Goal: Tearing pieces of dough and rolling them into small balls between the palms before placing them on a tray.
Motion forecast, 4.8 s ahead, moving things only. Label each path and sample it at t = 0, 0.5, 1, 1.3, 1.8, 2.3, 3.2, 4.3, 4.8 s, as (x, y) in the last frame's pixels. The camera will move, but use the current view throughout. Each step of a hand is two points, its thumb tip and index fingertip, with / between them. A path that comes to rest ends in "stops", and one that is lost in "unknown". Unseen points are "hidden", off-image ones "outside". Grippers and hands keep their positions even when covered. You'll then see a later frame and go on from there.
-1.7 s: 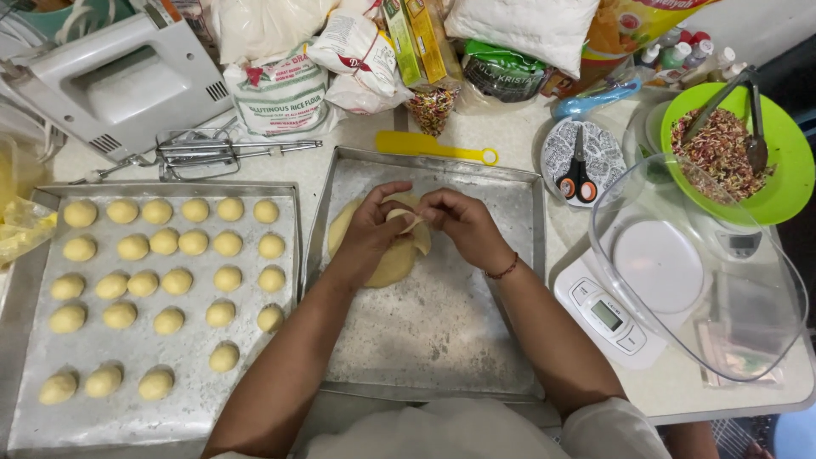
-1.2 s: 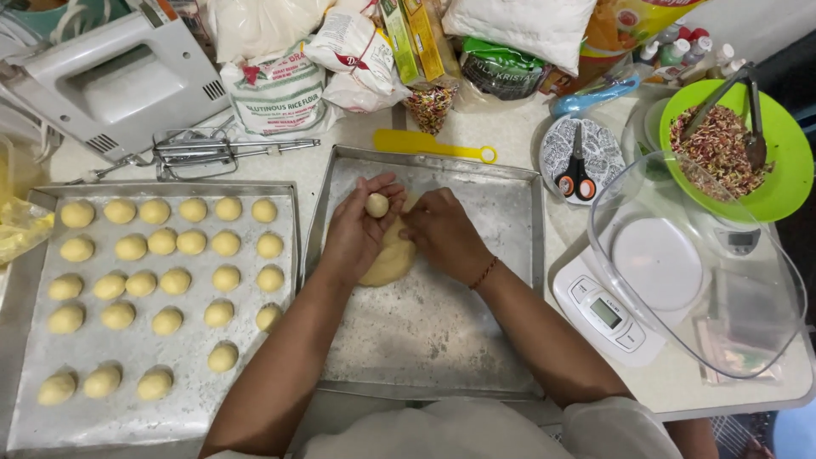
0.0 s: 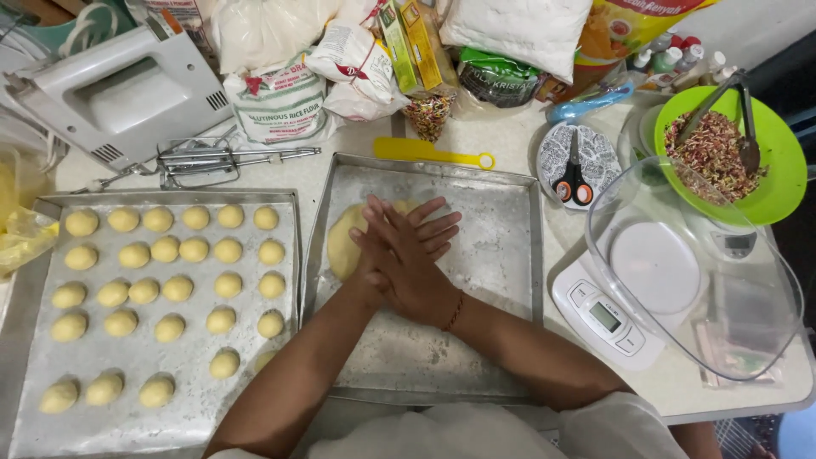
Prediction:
left hand: (353, 192)/(431, 187) (363, 206)/(435, 190) (353, 197)/(421, 184) (313, 186)/(393, 161) (315, 184)/(393, 161) (328, 188)/(401, 168) (355, 193)/(419, 186) (364, 195)/(422, 187) (336, 188)/(413, 172)
right hand: (363, 279)/(356, 219) (370, 266)/(364, 224) (378, 248)/(373, 205) (375, 258)/(356, 229) (372, 256)/(352, 232) (373, 260)/(355, 229) (384, 244)/(373, 205) (375, 257)/(362, 226) (370, 261)/(355, 231)

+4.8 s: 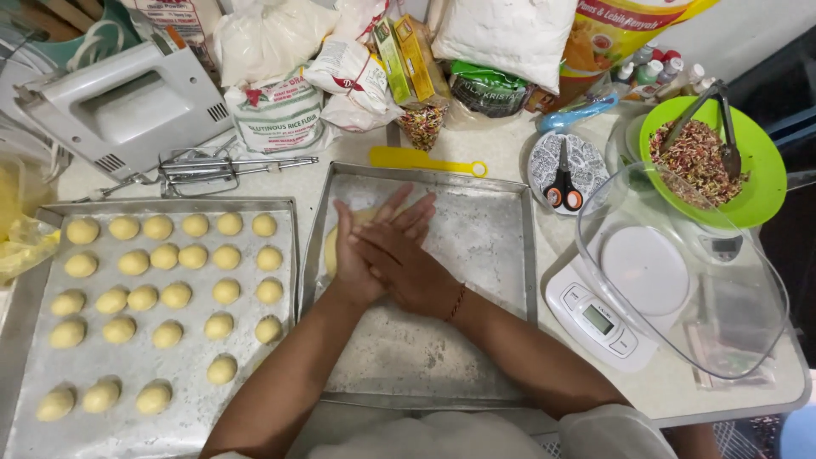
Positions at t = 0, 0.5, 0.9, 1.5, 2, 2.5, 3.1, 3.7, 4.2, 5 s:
small dough ball: hidden hidden hidden hidden hidden hidden hidden (373, 251) (381, 243) (395, 229)
left hand: (332, 198)/(406, 182) (320, 201)/(399, 182) (336, 202)/(402, 191) (332, 202)/(398, 192) (340, 199)/(406, 191) (359, 248)/(361, 209) (326, 195)/(403, 184) (314, 193)/(392, 182) (322, 199)/(392, 180) (338, 196)/(402, 194)
right hand: (364, 268)/(349, 239) (363, 268)/(349, 239) (369, 257)/(358, 222) (366, 266)/(353, 229) (369, 258)/(359, 222) (374, 254)/(355, 224) (366, 276)/(346, 246) (376, 258)/(354, 234) (373, 267)/(349, 243) (395, 233)/(386, 202)

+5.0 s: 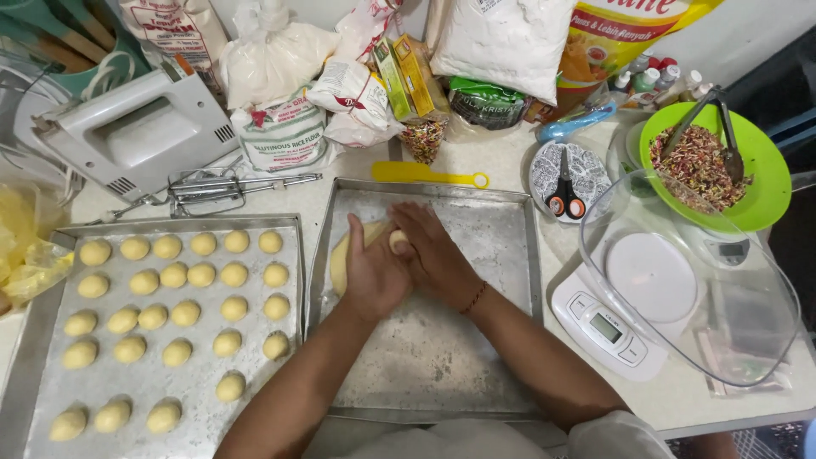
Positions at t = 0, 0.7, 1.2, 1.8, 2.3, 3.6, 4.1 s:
left hand: (342, 210)/(404, 206) (333, 212)/(401, 197) (344, 213)/(408, 204) (310, 209)/(377, 187) (328, 214)/(392, 194) (352, 216)/(410, 216) (360, 213)/(416, 213)
right hand: (398, 245)/(388, 214) (377, 277)/(361, 249) (377, 273)/(362, 241) (372, 279)/(352, 252) (372, 281)/(354, 256) (390, 254)/(386, 214) (391, 251)/(390, 212)

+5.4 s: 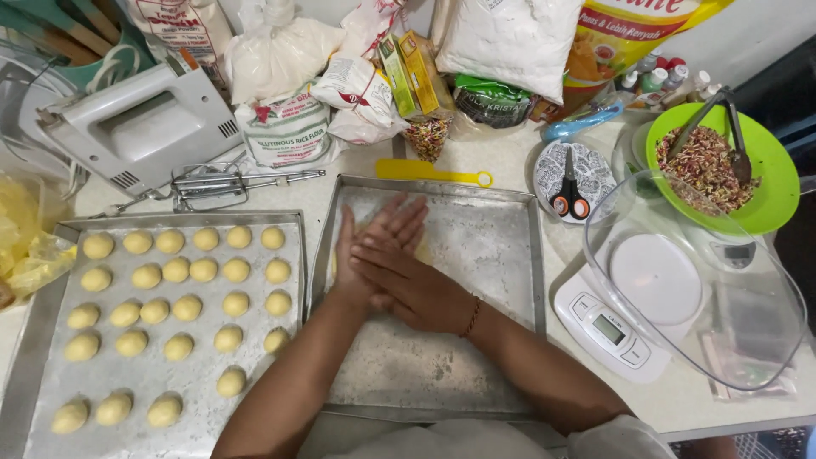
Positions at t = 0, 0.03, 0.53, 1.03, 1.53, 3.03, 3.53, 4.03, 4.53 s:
small dough ball: hidden hidden hidden hidden hidden (375, 255) (386, 257) (381, 250) (393, 247)
left hand: (339, 205)/(405, 190) (336, 205)/(401, 190) (342, 211)/(409, 196) (347, 219)/(406, 192) (331, 206)/(403, 190) (332, 210)/(402, 196) (332, 210)/(399, 194) (328, 209)/(402, 195) (345, 215)/(405, 210)
right hand: (367, 301)/(350, 263) (373, 295)/(355, 259) (379, 289)/(356, 257) (378, 286)/(360, 251) (376, 280)/(352, 254) (392, 275)/(375, 244) (386, 271)/(382, 232) (398, 254)/(391, 213) (380, 268)/(379, 219)

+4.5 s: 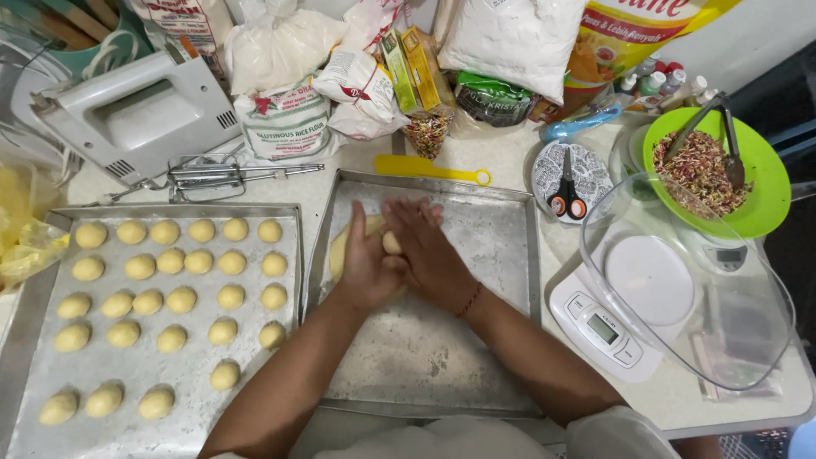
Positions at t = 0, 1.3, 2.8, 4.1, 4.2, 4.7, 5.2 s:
left hand: (345, 209)/(405, 206) (336, 205)/(405, 189) (332, 204)/(405, 189) (331, 201)/(404, 197) (354, 206)/(411, 213) (355, 201)/(415, 208) (336, 205)/(406, 192)
right hand: (379, 263)/(379, 214) (377, 277)/(360, 246) (372, 280)/(356, 252) (390, 253)/(384, 211) (389, 252)/(385, 213) (395, 242)/(391, 207) (392, 258)/(383, 225)

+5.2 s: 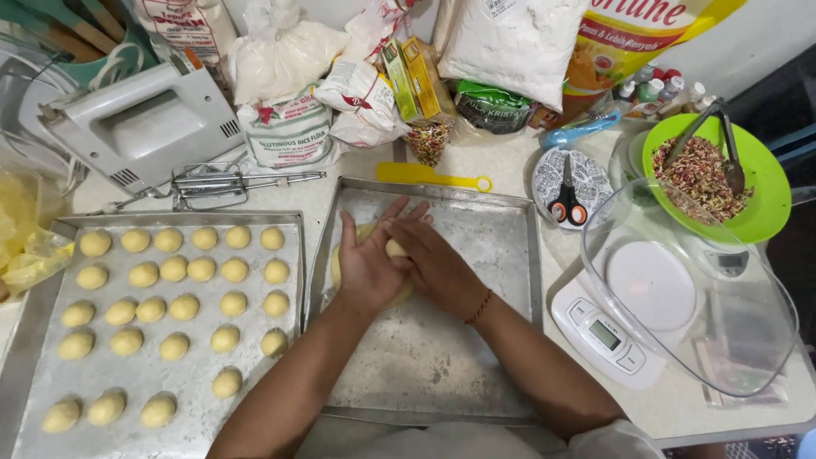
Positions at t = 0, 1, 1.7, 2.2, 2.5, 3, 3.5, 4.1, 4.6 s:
small dough ball: (396, 249) (216, 265) (67, 408) (86, 387) (98, 374) stops
torn piece of dough: hidden hidden hidden hidden hidden (418, 258) (431, 285) (416, 240) (398, 249)
left hand: (336, 209)/(405, 195) (233, 281)/(227, 238) (88, 411)/(53, 391) (108, 360)/(86, 338) (350, 310)/(338, 241) (414, 268)/(426, 216) (405, 273)/(427, 247) (377, 207)/(417, 217) (395, 248)/(391, 229)
right hand: (391, 261)/(383, 228) (395, 279)/(398, 230) (398, 283)/(399, 235) (410, 286)/(406, 243) (410, 280)/(404, 244) (414, 265)/(409, 258) (441, 293)/(425, 291) (423, 246)/(415, 229) (405, 260)/(421, 233)

